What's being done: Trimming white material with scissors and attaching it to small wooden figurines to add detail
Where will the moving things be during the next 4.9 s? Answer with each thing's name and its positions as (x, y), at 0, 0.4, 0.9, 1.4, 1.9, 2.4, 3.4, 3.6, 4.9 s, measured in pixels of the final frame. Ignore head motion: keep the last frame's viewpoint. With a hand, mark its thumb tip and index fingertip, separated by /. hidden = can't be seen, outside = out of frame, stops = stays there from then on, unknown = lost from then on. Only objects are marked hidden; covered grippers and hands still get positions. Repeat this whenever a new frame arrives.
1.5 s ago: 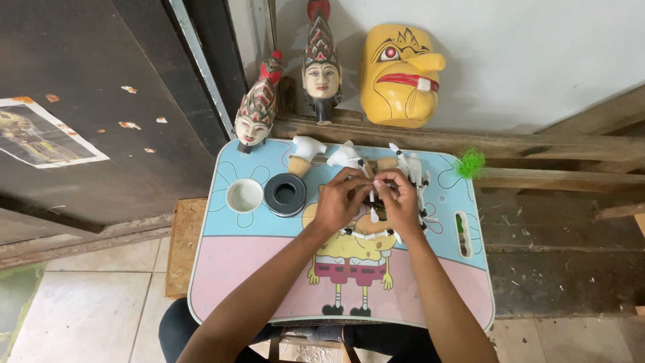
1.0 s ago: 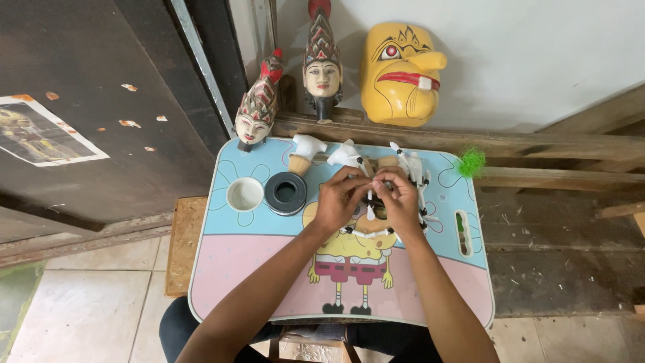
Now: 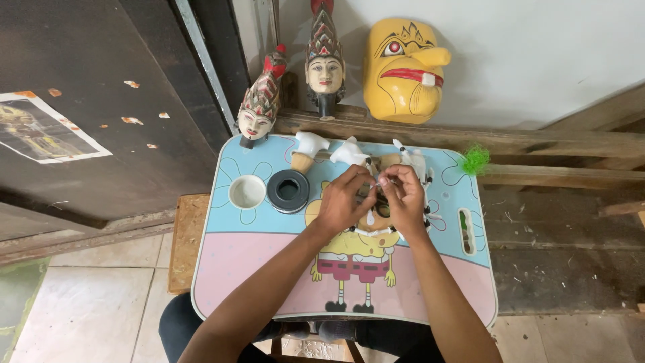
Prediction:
white jointed puppet arm with string: (373, 189) (371, 175) (372, 171) (359, 164) (349, 162) (351, 163) (366, 169) (367, 168) (360, 167)
left hand: (376, 188)/(374, 185) (372, 183)/(373, 183) (371, 183)/(375, 179) (359, 172)/(360, 169) (349, 167)/(350, 165) (351, 166)/(351, 165) (367, 177)/(368, 175) (367, 178)/(368, 176) (362, 174)/(362, 173)
right hand: (384, 178)/(388, 172) (386, 179)/(387, 176) (386, 178)/(382, 178) (383, 178)/(378, 171) (354, 213)/(356, 208) (374, 186)/(373, 184) (378, 181)/(378, 176) (377, 181)/(377, 176) (389, 176)/(385, 176)

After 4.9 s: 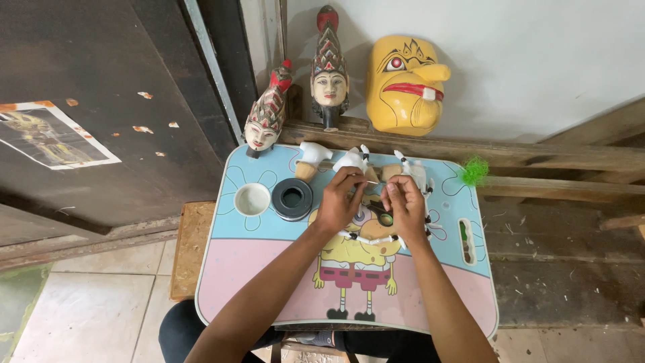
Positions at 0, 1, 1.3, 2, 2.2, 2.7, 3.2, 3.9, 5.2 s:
white jointed puppet arm with string: (363, 175) (360, 173) (361, 173) (362, 177) (358, 173) (357, 174) (359, 173) (358, 172) (372, 199)
left hand: (365, 182)/(365, 181) (362, 179)/(362, 179) (363, 180)/(362, 178) (364, 179)/(364, 179) (360, 178)/(360, 178) (360, 180)/(359, 180) (360, 180)/(359, 179) (358, 179)/(357, 178) (376, 199)/(371, 198)
right hand: (391, 184)/(387, 185) (397, 181)/(392, 183) (398, 181)/(393, 181) (378, 189)/(375, 191) (390, 186)/(386, 187) (391, 186)/(387, 189) (393, 186)/(388, 191) (396, 184)/(390, 188) (406, 181)/(402, 181)

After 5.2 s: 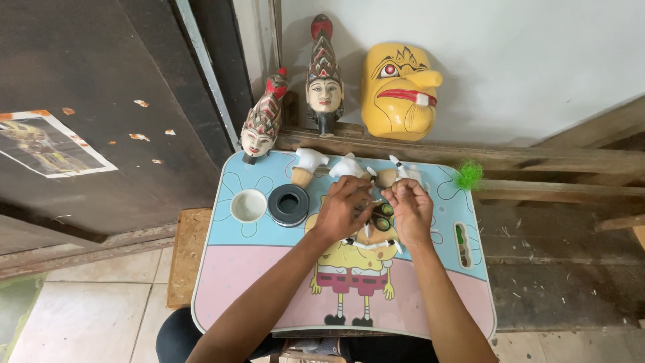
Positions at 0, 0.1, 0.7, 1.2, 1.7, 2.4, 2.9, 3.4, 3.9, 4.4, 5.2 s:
white jointed puppet arm with string: (369, 204) (372, 204) (368, 207) (372, 192) (372, 193) (372, 189) (367, 190) (365, 197) stops
left hand: (372, 204)/(368, 203) (380, 210)/(377, 190) (379, 204)/(380, 201) (372, 198)/(375, 198) (371, 196)/(372, 200) (367, 196)/(372, 196) (374, 198)/(373, 191) (372, 201)/(361, 184) (377, 202)/(374, 195) (376, 200)/(373, 198) (370, 195)/(370, 211)
right hand: (402, 186)/(398, 186) (395, 187)/(393, 188) (401, 187)/(398, 187) (396, 186)/(393, 186) (374, 199)/(371, 200) (393, 191)/(388, 198) (394, 189)/(390, 193) (394, 188)/(391, 190) (397, 186)/(393, 190) (393, 187)/(388, 190) (376, 194)/(371, 197)

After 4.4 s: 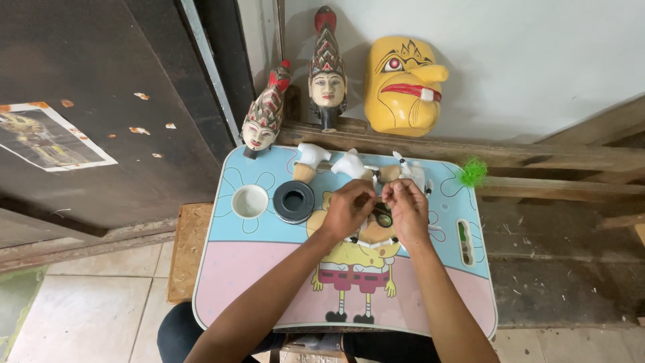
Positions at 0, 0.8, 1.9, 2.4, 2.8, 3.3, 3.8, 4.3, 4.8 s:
left hand: (379, 197)/(376, 194) (373, 191)/(373, 207) (371, 195)/(372, 197) (372, 193)/(373, 190) (373, 195)/(373, 193) stops
right hand: (396, 184)/(391, 187) (380, 191)/(375, 194) (382, 192)/(378, 183) (385, 193)/(388, 181) (379, 194)/(391, 193) (384, 195)/(378, 192) (379, 192)/(378, 187) stops

